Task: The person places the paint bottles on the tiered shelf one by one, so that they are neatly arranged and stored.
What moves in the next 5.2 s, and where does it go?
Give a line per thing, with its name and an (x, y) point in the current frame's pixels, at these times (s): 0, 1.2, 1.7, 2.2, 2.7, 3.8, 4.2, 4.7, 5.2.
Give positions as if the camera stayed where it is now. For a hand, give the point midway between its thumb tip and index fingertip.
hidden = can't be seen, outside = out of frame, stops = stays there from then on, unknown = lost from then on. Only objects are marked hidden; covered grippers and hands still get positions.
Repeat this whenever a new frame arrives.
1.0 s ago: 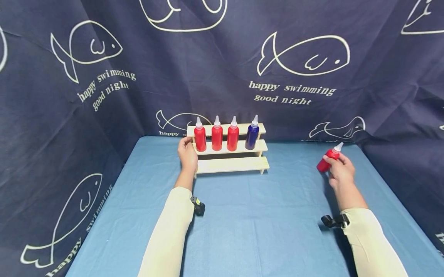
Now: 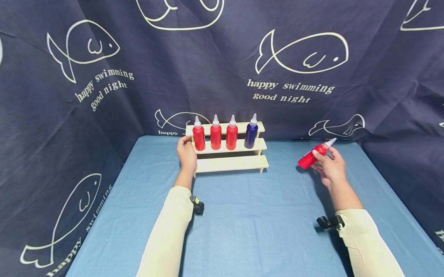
red paint bottle: (314, 155) (300, 154) (294, 155) (288, 154) (281, 155) (264, 156) (257, 155) (247, 157) (238, 159)
right hand: (322, 148) (308, 146) (302, 146) (295, 144) (287, 145) (269, 148) (263, 148) (253, 151) (243, 152)

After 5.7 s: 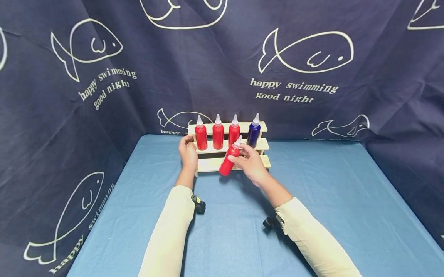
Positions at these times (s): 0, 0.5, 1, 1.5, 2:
red paint bottle: (230, 159) (222, 160) (215, 158) (212, 157) (210, 156)
right hand: (235, 152) (225, 153) (219, 152) (215, 150) (211, 150)

